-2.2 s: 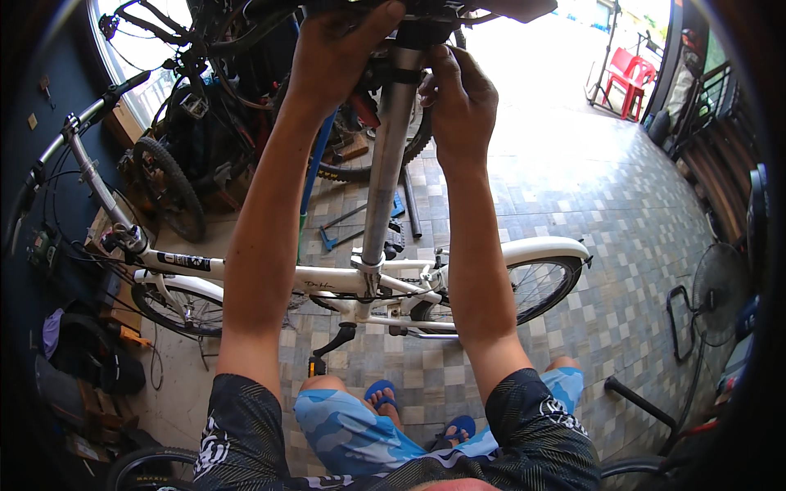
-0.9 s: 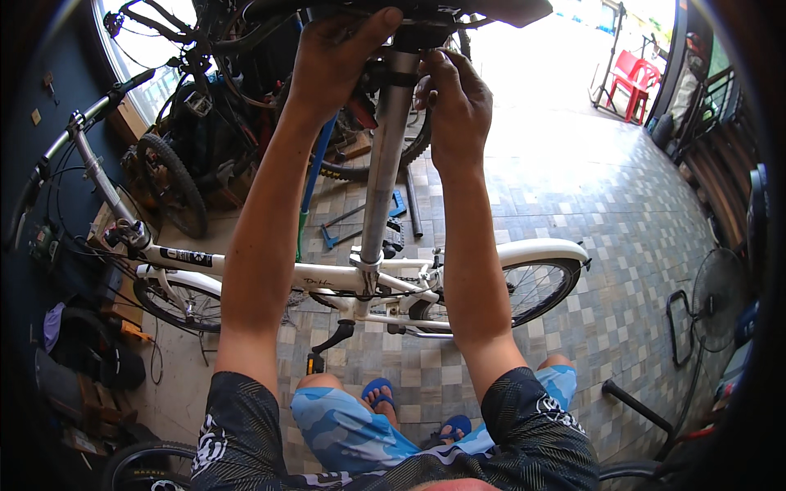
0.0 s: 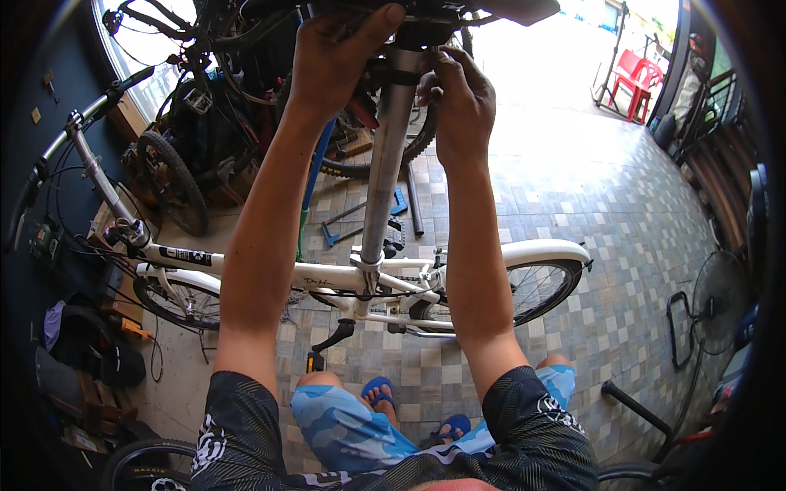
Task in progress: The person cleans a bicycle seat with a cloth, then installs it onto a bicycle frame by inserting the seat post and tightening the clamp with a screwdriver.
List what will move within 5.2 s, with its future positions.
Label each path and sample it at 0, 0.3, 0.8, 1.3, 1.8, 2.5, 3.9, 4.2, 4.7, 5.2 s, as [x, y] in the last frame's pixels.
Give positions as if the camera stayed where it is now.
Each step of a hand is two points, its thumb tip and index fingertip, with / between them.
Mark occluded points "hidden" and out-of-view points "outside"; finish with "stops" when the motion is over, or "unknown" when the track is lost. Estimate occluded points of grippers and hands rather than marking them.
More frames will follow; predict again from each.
black bicycle saddle: [427, 9] [426, 8] [424, 9] [424, 6] [417, 1] outside hidden hidden hidden hidden
left hand: [385, 14]/[383, 14] [386, 16]/[381, 15] [385, 15]/[384, 16] [385, 15]/[386, 16] [382, 15]/[384, 18] [397, 23]/[392, 29] unknown
right hand: [440, 54]/[426, 49] [435, 50]/[422, 50] [435, 51]/[424, 52] [431, 51]/[422, 53] [428, 56]/[424, 56] [435, 57]/[428, 54] [77, 429]/[75, 414] unknown

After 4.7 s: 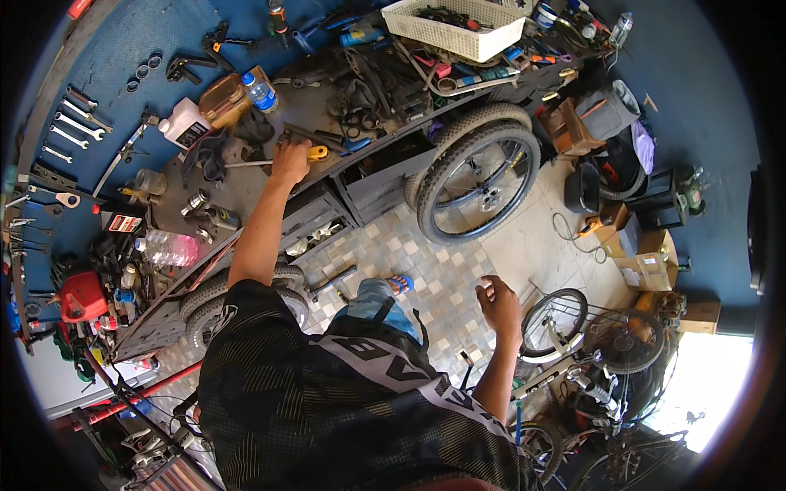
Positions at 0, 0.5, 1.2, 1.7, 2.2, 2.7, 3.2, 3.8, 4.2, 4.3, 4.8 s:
yellow folding hex key set: [308, 153] [365, 125] [529, 384] [488, 444] [545, 365] [355, 131] [391, 64] [458, 30] [444, 18] [444, 18] hidden
left hand: [302, 161]/[306, 144] [354, 132]/[372, 121] [551, 352]/[564, 358] [524, 444]/[519, 443] [535, 376]/[553, 369] [353, 133]/[355, 137] [383, 56]/[382, 66] [452, 23]/[443, 21] [391, 43]/[384, 40] [357, 82]/[352, 78] [315, 266]/[312, 261]
right hand: [479, 288]/[485, 279] [477, 274]/[483, 265] [542, 393]/[541, 357] [492, 444]/[499, 423] [522, 381]/[530, 355] [379, 165]/[386, 140] outside outside [384, 0]/outside [380, 6]/[375, 3] outside

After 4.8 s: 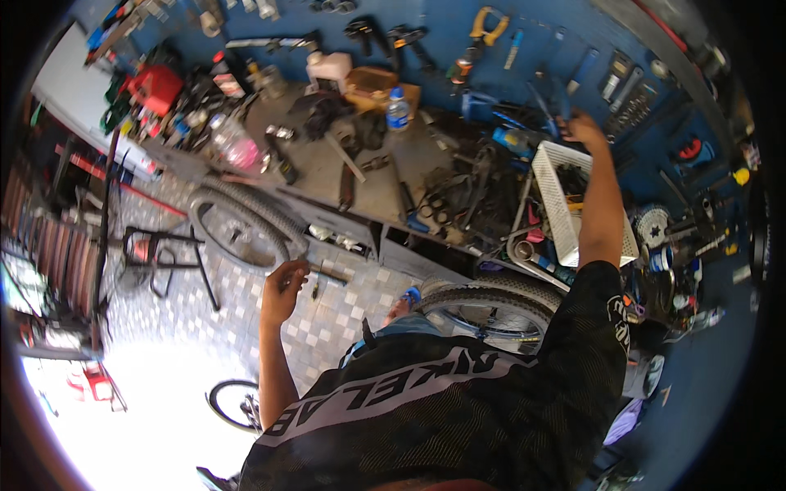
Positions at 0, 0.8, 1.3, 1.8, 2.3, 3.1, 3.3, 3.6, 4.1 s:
blue T-handle hex wrench: [561, 104] [202, 352] [211, 418] [225, 430] [238, 440] [247, 450] stops
left hand: [302, 269]/[306, 262] [263, 441]/[259, 435] [257, 464]/[259, 477] [249, 463]/[255, 486] [238, 472]/[236, 490] [234, 483]/[236, 487] stops
right hand: [573, 120]/[573, 113] [201, 362]/[192, 353] [211, 417]/[207, 414] [227, 441]/[224, 441] [233, 435]/[234, 436] [244, 444]/[245, 447] [245, 446]/[245, 449] [246, 447]/[246, 451] [250, 448]/[253, 455]

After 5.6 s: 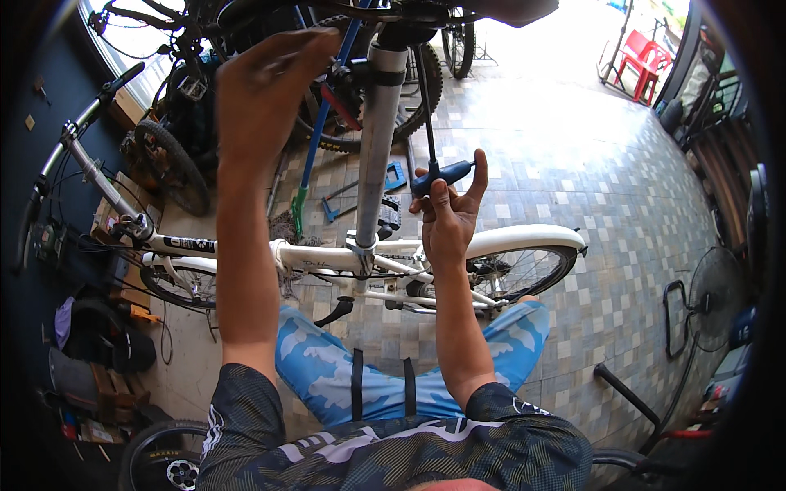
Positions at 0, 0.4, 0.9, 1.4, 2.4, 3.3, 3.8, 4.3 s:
black bicycle saddle: [411, 9] [412, 14] [385, 26] [367, 17] [374, 15] [370, 14] [373, 23] [370, 16]
left hand: [320, 33]/[318, 37] [358, 7]/outside [369, 17]/[325, 19] [355, 27]/[327, 24] [353, 25]/[327, 17] stops
right hand: [442, 180]/[481, 153] [439, 182]/[474, 153] [441, 187]/[470, 155] [430, 184]/[462, 154] [419, 189]/[438, 159] [441, 174]/[417, 157] [429, 186]/[425, 156] [422, 183]/[435, 155]

